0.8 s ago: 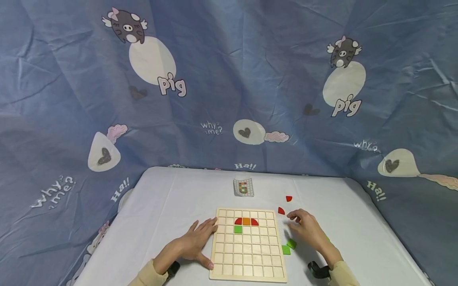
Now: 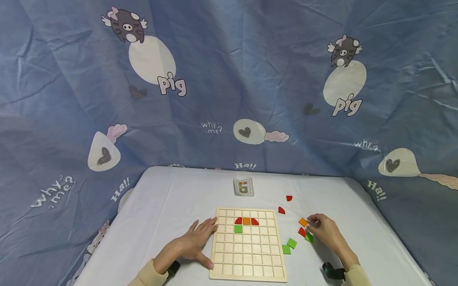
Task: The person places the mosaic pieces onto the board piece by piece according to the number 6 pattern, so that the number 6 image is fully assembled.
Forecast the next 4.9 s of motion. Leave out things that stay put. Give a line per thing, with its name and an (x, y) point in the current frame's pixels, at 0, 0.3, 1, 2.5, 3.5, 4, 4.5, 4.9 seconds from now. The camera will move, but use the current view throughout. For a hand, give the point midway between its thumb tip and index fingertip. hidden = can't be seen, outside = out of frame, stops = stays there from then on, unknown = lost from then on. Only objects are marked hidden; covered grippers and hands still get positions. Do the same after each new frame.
orange square tile: (303, 222) (303, 222) (303, 222) (303, 221) (247, 229) (238, 237) stops
right hand: (303, 224) (301, 228) (301, 235) (299, 223) (243, 229) (234, 237) stops

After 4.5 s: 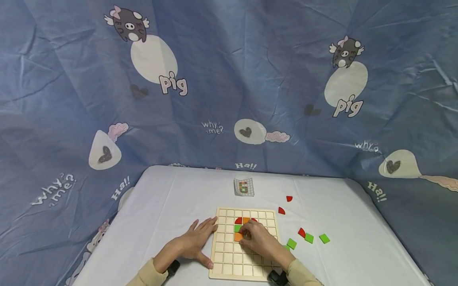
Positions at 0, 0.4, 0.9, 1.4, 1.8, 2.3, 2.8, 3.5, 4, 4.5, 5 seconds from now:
green square tile: (309, 238) (309, 238) (309, 238) (309, 238) (309, 238) (309, 238) (309, 238) (309, 238) (301, 233) (273, 231) (251, 236)
right hand: (234, 237) (233, 237) (233, 236) (233, 235) (248, 235) (279, 238) (306, 238) (307, 241) (297, 235) (269, 231) (247, 236)

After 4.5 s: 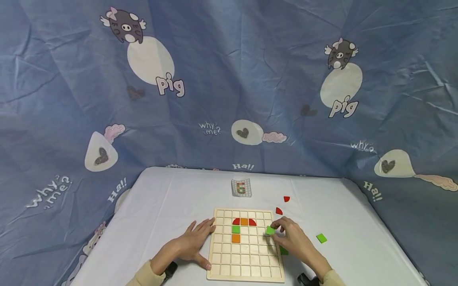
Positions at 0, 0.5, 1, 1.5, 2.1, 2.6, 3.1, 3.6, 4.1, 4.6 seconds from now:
green square tile: (270, 231) (248, 236) (245, 239) stops
red quarter-circle tile: (299, 232) (299, 232) (299, 232) (299, 232) (299, 232) (299, 232) (299, 231) (297, 230) (295, 229) (275, 230)
right hand: (266, 232) (245, 237) (241, 239) (240, 240) (256, 236) (288, 232) (294, 234) (291, 232) (289, 231) (267, 231)

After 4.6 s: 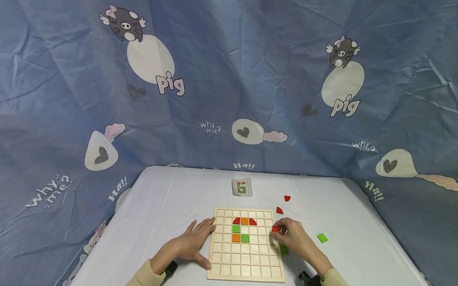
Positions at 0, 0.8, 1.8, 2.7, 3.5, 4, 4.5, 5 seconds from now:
red quarter-circle tile: (276, 230) (255, 238) stops
right hand: (268, 231) (248, 240) (246, 239) (248, 237) (248, 239) (255, 231) (277, 216) (286, 229)

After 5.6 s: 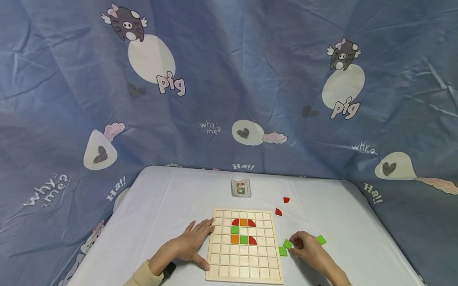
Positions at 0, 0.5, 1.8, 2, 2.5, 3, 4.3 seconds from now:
green square tile: (288, 244) (288, 242) (254, 251) stops
right hand: (285, 247) (285, 245) (250, 252) (249, 250) (248, 251) (248, 251) (246, 239)

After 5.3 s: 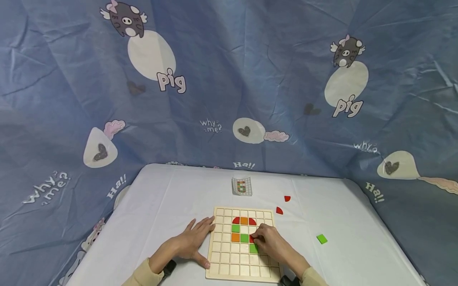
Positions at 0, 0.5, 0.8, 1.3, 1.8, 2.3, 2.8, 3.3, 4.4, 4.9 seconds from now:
right hand: (248, 238) (249, 240) (249, 242) (254, 236) (275, 216) (274, 210) (275, 214) (273, 210) (277, 218) (277, 218)

